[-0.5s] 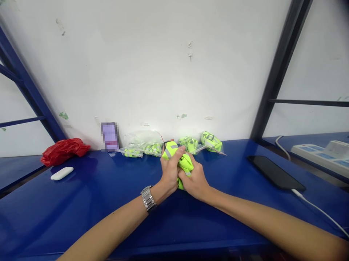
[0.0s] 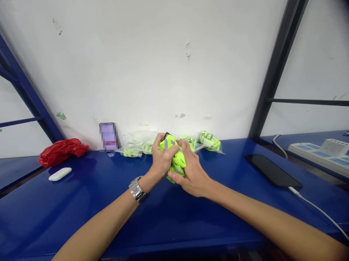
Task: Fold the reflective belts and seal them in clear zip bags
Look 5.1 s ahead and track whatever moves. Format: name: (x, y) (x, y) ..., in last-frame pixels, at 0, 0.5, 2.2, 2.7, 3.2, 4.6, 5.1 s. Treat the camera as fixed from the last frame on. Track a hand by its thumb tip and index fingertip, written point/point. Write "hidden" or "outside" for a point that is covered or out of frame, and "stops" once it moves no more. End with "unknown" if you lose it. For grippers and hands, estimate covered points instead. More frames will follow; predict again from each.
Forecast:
neon yellow reflective belt: (174, 155) (171, 158) (188, 152) (183, 158) (180, 159) (180, 158) (182, 154)
left hand: (179, 148)/(171, 142) (178, 155)/(174, 143) (185, 158)/(174, 140) (180, 150)/(185, 149) (189, 160)/(184, 154) (190, 165)/(181, 150) (191, 164)/(181, 152)
right hand: (169, 173)/(178, 140) (183, 154)/(172, 154) (187, 154)/(187, 145) (179, 165)/(184, 156) (179, 169)/(180, 158) (178, 173)/(178, 165) (185, 164)/(184, 160)

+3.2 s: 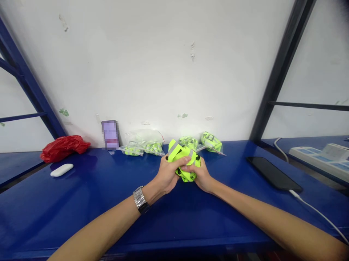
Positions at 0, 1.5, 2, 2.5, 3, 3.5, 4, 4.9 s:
neon yellow reflective belt: (183, 159) (183, 157) (184, 153) (180, 157) (181, 158) (180, 159) (175, 154) (184, 155)
left hand: (192, 160)/(187, 154) (192, 165)/(183, 150) (194, 163)/(183, 152) (196, 164)/(190, 157) (193, 165)/(188, 160) (190, 162)/(183, 155) (184, 155)/(175, 148) (189, 159)/(186, 155)
right hand: (182, 168)/(183, 158) (180, 172)/(181, 164) (187, 164)/(186, 159) (186, 167)/(189, 166) (185, 172)/(189, 168) (179, 172)/(180, 158) (179, 161)/(189, 144) (181, 165)/(182, 157)

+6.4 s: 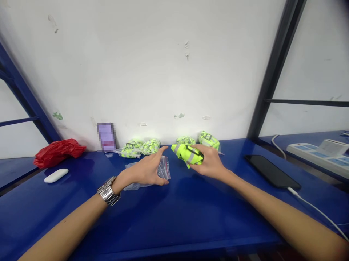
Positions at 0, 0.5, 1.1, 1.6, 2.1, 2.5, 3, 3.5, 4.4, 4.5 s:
neon yellow reflective belt: (188, 154) (190, 157) (188, 177) (187, 182) (185, 186) (185, 187) (182, 180) (178, 184) (178, 180) (177, 180)
clear zip bag: (153, 173) (152, 166) (151, 167) (155, 169) (157, 171) (158, 171) (159, 174) (160, 174) (163, 174) (163, 175)
left hand: (168, 185)/(168, 147) (168, 183)/(167, 145) (171, 185)/(181, 160) (172, 193)/(188, 165) (177, 194)/(191, 170) (179, 196)/(192, 169) (170, 193)/(178, 163) (178, 193)/(184, 165) (182, 192)/(182, 161) (185, 192)/(186, 164)
right hand: (190, 162)/(187, 148) (189, 165)/(188, 158) (184, 180)/(177, 165) (180, 184)/(176, 175) (174, 178)/(174, 175) (174, 175)/(176, 175) (178, 179)/(172, 176) (169, 186)/(168, 174) (171, 184)/(171, 169) (170, 182)/(170, 168)

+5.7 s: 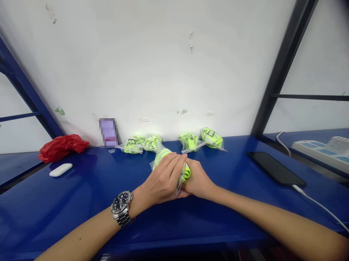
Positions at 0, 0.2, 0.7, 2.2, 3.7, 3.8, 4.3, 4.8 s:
neon yellow reflective belt: (176, 168) (180, 172) (180, 176) (175, 160) stops
clear zip bag: (170, 168) (174, 172) (178, 176) (177, 159) stops
left hand: (193, 191)/(190, 157) (192, 199)/(186, 156) (194, 202)/(187, 156) (196, 180)/(171, 135) (159, 144)/(156, 144) (159, 144)/(157, 144) (158, 140)/(155, 141) (158, 142)/(158, 133)
right hand: (177, 179)/(174, 172) (179, 183)/(175, 171) (176, 174)/(190, 177) (181, 161)/(185, 153) (192, 144)/(193, 142) (193, 145)/(194, 143) (194, 142)/(199, 141) (195, 142)/(206, 133)

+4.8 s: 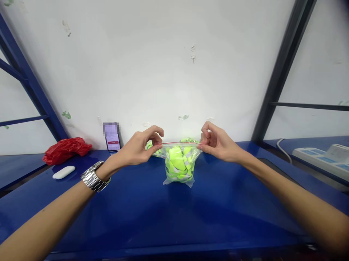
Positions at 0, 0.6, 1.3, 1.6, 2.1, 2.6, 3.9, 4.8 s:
neon yellow reflective belt: (179, 164) (181, 164) (181, 165) (181, 165) (181, 166) (180, 168) (175, 162) (183, 146)
clear zip bag: (179, 163) (181, 163) (181, 164) (182, 164) (181, 165) (180, 167) (176, 160) (184, 145)
left hand: (162, 147)/(162, 138) (170, 147)/(169, 149) (172, 148)/(171, 150) (175, 149)/(174, 151) (174, 150)/(173, 152) (180, 150)/(176, 155) (168, 139)/(165, 144) (165, 152)/(166, 163)
right hand: (197, 148)/(208, 139) (196, 149)/(195, 149) (196, 150)/(197, 150) (191, 149)/(194, 150) (190, 149)/(192, 151) (185, 150)/(189, 153) (180, 147)/(178, 145) (197, 136)/(198, 140)

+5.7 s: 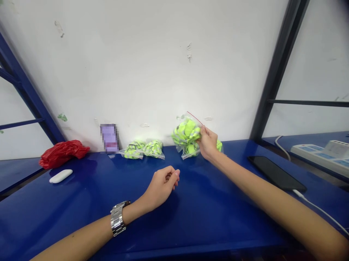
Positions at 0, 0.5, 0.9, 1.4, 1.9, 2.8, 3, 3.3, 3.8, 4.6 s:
neon yellow reflective belt: (186, 133) (169, 145) stops
clear zip bag: (187, 131) (169, 147) stops
bagged reflective belt: (190, 149) (188, 145) (188, 146) (194, 150) (183, 160) (177, 162) (178, 161) (179, 159) (184, 162) (181, 166)
left hand: (181, 171)/(178, 182) (174, 163)/(179, 154) (166, 155)/(173, 151) (179, 174)/(177, 178) (180, 174)/(176, 180) (167, 168)/(166, 174) (175, 171)/(170, 171) (169, 172)/(167, 169) (166, 167)/(162, 168) (180, 177)/(171, 166)
right hand: (200, 126)/(196, 128) (185, 158)/(178, 148) (198, 155)/(191, 151) (195, 159)/(195, 161) (180, 172)/(180, 178) (181, 165)/(184, 162) (181, 167)/(179, 166) (188, 165)/(182, 160) (200, 144)/(199, 142) (197, 146)/(200, 157)

